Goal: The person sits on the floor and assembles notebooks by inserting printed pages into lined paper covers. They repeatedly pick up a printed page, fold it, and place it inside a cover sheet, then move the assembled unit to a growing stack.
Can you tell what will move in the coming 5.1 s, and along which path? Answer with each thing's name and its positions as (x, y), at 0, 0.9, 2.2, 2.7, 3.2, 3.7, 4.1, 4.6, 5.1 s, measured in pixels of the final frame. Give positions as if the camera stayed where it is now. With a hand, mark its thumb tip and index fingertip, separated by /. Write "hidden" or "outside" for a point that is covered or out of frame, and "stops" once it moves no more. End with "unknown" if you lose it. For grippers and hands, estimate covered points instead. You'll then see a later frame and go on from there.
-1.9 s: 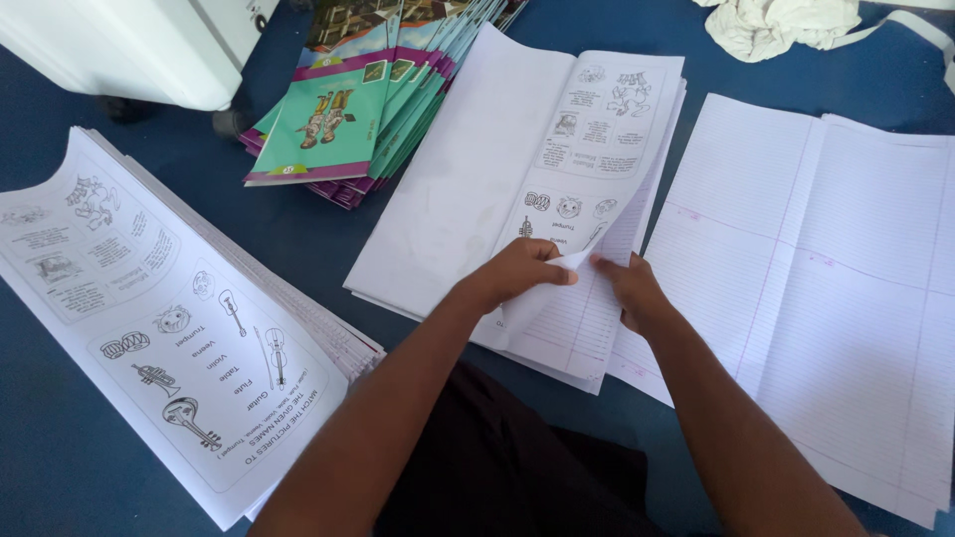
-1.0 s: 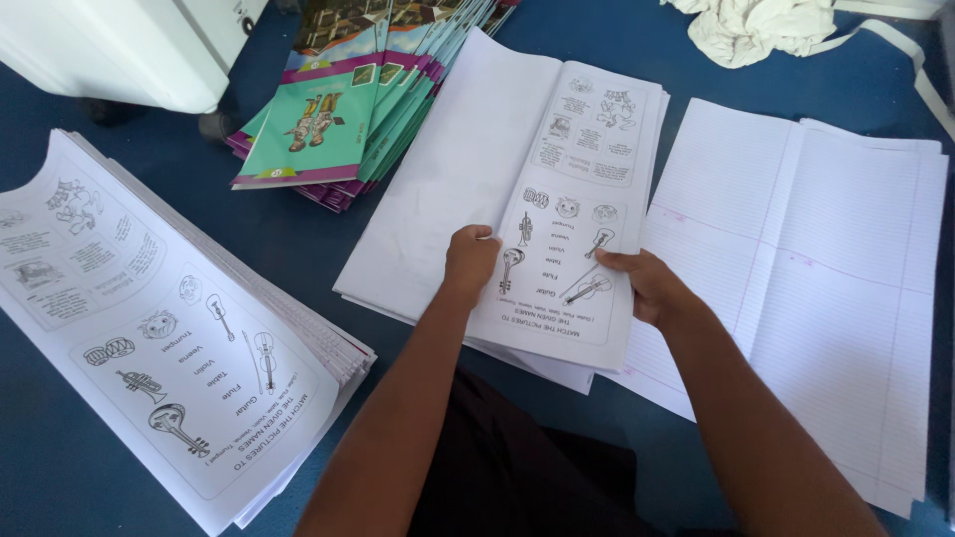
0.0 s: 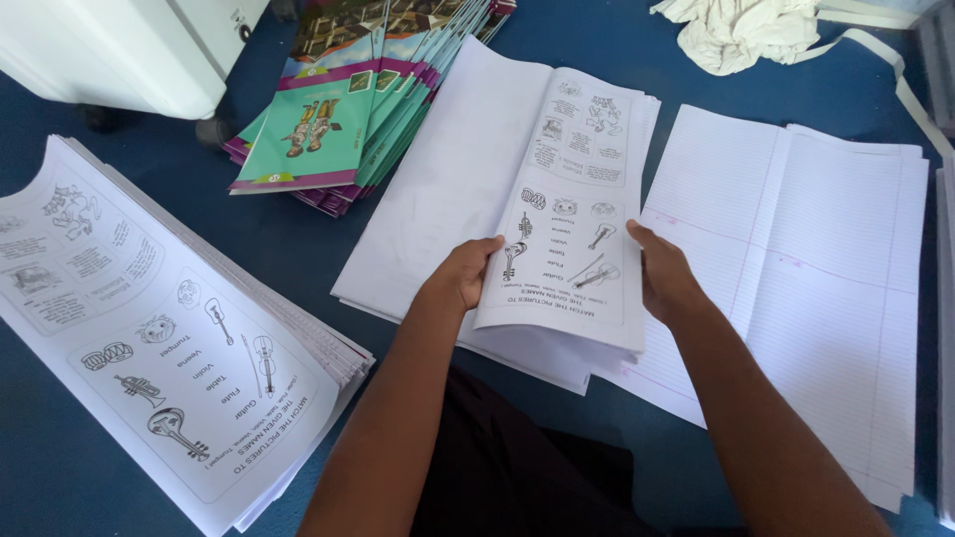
folded printed sheet with instrument drawings and inner pages: (577, 209) (635, 216) (747, 280) (738, 285) (778, 225) (879, 156) (888, 152) (866, 162) (858, 156)
left hand: (499, 238)/(515, 247) (564, 261)/(574, 257) (678, 301)/(668, 298) (698, 260)/(684, 268) (722, 229)/(722, 225) (771, 188)/(768, 169) (772, 186)/(769, 161) (757, 210)/(753, 195) (743, 219)/(740, 216)
right hand: (634, 223)/(618, 238) (677, 233)/(675, 216) (776, 316)/(787, 306) (771, 328)/(783, 306) (798, 295)/(825, 273) (860, 234)/(883, 202) (883, 233)/(910, 193) (866, 241)/(877, 218) (840, 257)/(850, 232)

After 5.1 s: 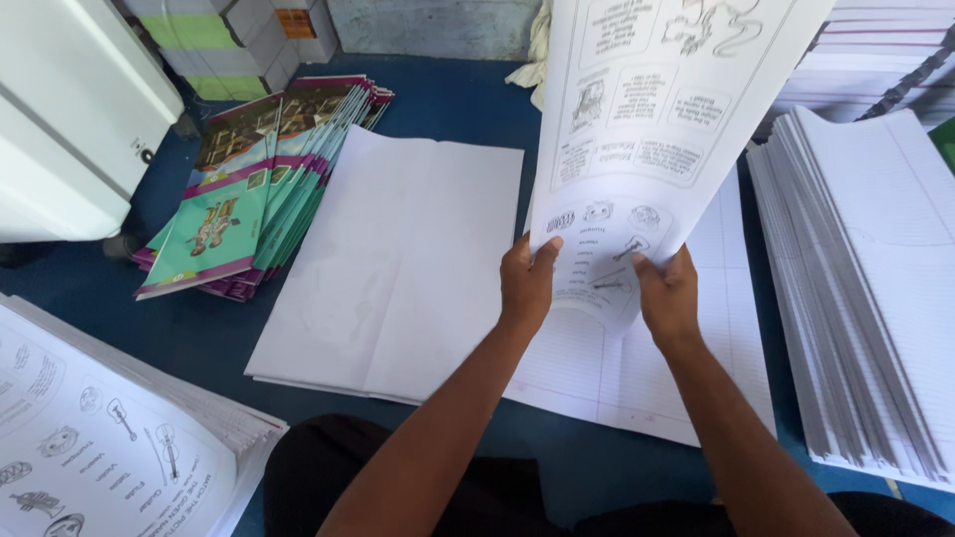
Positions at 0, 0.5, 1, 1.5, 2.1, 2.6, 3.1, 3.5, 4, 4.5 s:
folded printed sheet with instrument drawings and inner pages: (622, 179) (624, 190) (614, 172) (507, 162) (257, 217) (75, 366) (54, 423) (70, 436) (71, 437) (81, 428)
left hand: (558, 241)/(562, 239) (555, 269)/(557, 264) (548, 275)/(547, 274) (453, 275)/(456, 275) (208, 366)/(223, 344) (32, 501)/(47, 481) (26, 532)/(21, 527) (32, 534)/(25, 524) (26, 534)/outside (12, 522)/outside
right hand: (637, 256)/(641, 235) (632, 276)/(638, 258) (632, 277)/(640, 260) (550, 264)/(548, 235) (328, 300)/(313, 263) (150, 388)/(125, 359) (111, 427)/(98, 394) (134, 429)/(117, 391) (125, 425)/(140, 371) (146, 376)/(198, 342)

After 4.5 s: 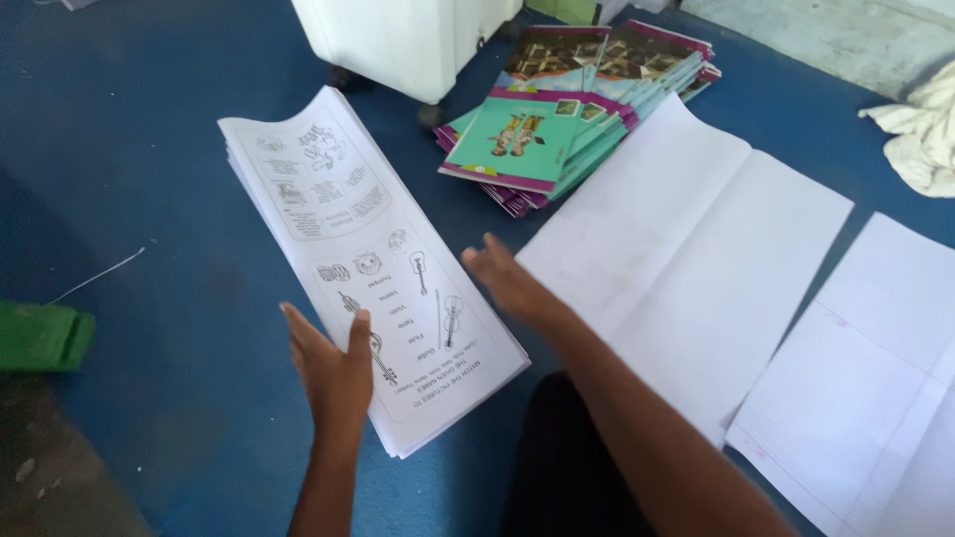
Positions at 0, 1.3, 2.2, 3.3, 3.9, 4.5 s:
large lined sheet with pink margins: (883, 380) (883, 380) (916, 422) (897, 409) (907, 403) (904, 398)
left hand: (368, 321)/(283, 310) (763, 389)/(736, 363) (786, 409)/(768, 389) (778, 422)/(762, 416) (785, 430)/(769, 428) (783, 425)/(780, 404)
right hand: (470, 254)/(495, 242) (766, 464)/(788, 421) (793, 460)/(810, 476) outside/(896, 502) outside/(932, 512) outside

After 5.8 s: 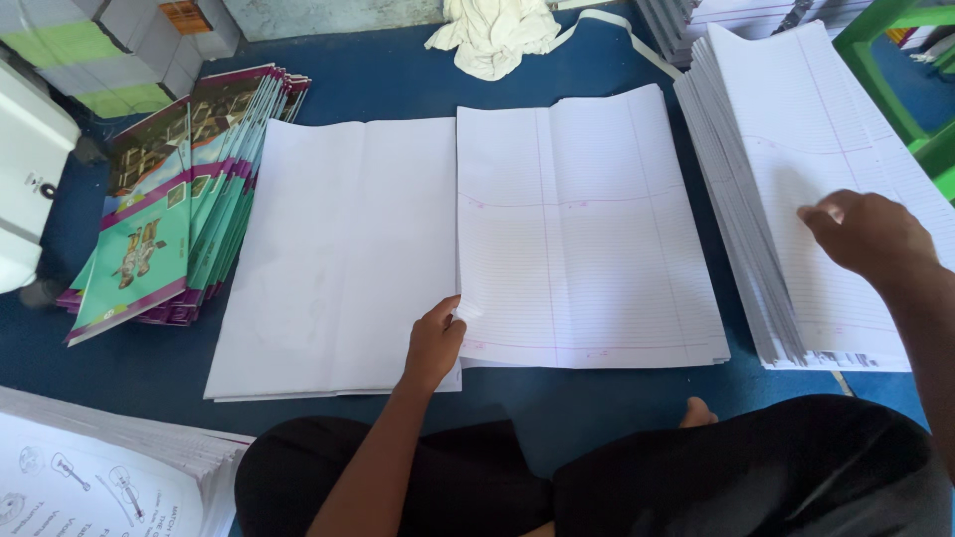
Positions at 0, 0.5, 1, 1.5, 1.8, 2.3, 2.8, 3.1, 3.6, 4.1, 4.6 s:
large lined sheet with pink margins: (575, 227) (571, 227) (568, 226) (566, 226) (557, 230) (540, 233) (543, 222) (572, 209) (602, 215) stops
folded bundle of lined pages: (828, 182) (817, 189) (801, 186) (786, 166) (686, 188) (623, 208) (614, 209) (635, 215) (659, 202) hidden hidden
left hand: (458, 323)/(463, 298) (457, 322)/(460, 298) (454, 321)/(460, 298) (457, 313)/(454, 288) (465, 309)/(462, 281) (485, 298)/(489, 261) (542, 295)/(540, 265) (588, 301)/(591, 268) (553, 281)/(551, 266) (571, 298)/(572, 290) (534, 278)/(551, 286)
right hand: (805, 214)/(838, 217) (826, 222)/(878, 247) (821, 230)/(851, 249) (843, 184)/(854, 176) (744, 199)/(757, 198) (664, 219)/(671, 214) (653, 222)/(657, 222) (652, 226)/(655, 225) (657, 234)/(659, 232) (650, 227)/(660, 243) (643, 238)/(651, 235)

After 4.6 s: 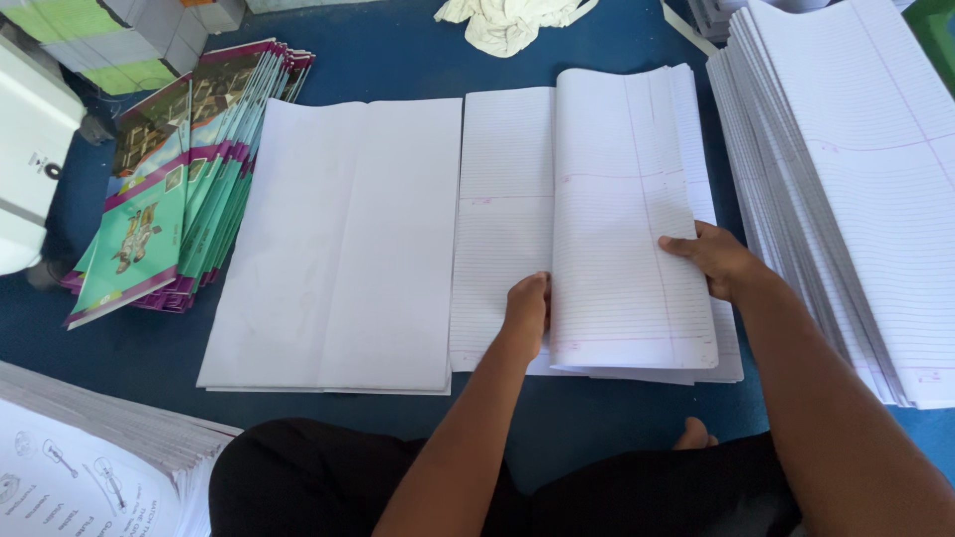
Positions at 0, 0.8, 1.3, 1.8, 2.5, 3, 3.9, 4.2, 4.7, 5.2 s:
large lined sheet with pink margins: (624, 213) (622, 220) (592, 227) (597, 219) (581, 236) (589, 234) (584, 236) stops
left hand: (543, 275)/(561, 284) (558, 272)/(562, 267) (531, 263)/(535, 270) (544, 261)/(552, 265) (517, 256)/(525, 270) (535, 269)/(536, 262) (533, 265)/(535, 267) (498, 270)/(504, 269) (312, 286)/(314, 284) (264, 336)/(215, 333)
right hand: (662, 239)/(672, 234) (653, 240)/(673, 244) (629, 255)/(637, 254) (641, 223)/(648, 237) (621, 257)/(633, 268) (620, 249)/(637, 270) (609, 263)/(624, 269) stops

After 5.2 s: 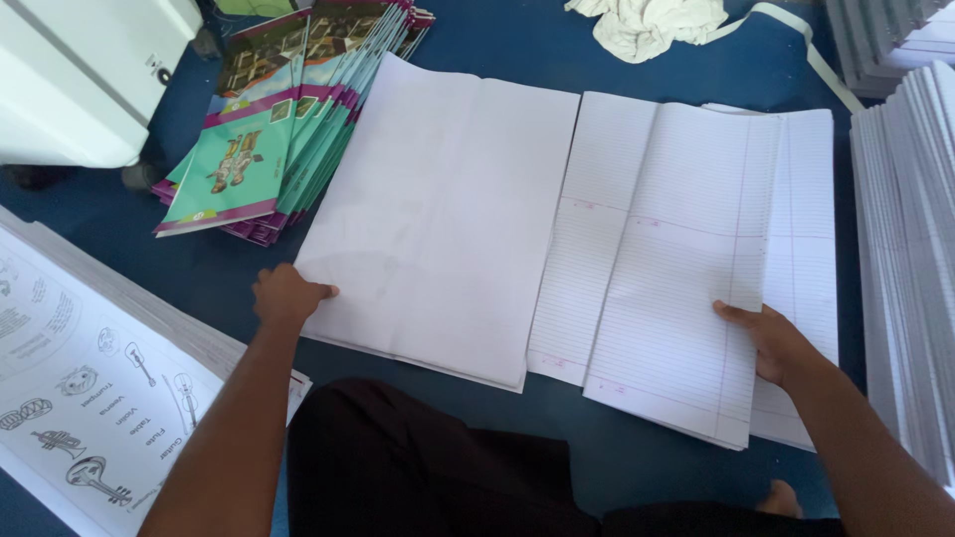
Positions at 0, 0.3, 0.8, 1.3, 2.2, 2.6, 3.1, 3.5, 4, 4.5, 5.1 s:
large lined sheet with pink margins: (688, 265) (688, 268) (688, 270) (688, 272) (687, 272) (686, 269) (668, 262) stops
large white sheet with centre crease: (445, 219) (445, 219) (445, 219) (445, 219) (447, 226) (448, 225) (440, 229) (429, 226) (424, 228) (425, 229) (432, 231)
left hand: (339, 292)/(292, 278) (323, 291)/(285, 274) (303, 285)/(287, 274) (295, 274)/(285, 275) (301, 282)/(291, 276) (316, 285)/(305, 264) (357, 301)/(322, 246) (369, 304)/(328, 243) (362, 324)/(329, 250) (316, 245)/(291, 232) (338, 242)/(325, 240)
right hand: (711, 304)/(721, 306) (710, 304)/(720, 307) (711, 305)/(723, 308) (711, 308)/(723, 309) (710, 308)/(720, 311) (712, 310)/(754, 313) (478, 258)/(484, 267) (345, 252)/(351, 278) (351, 276)/(357, 288) (342, 282)/(359, 290) (362, 267)/(382, 282)

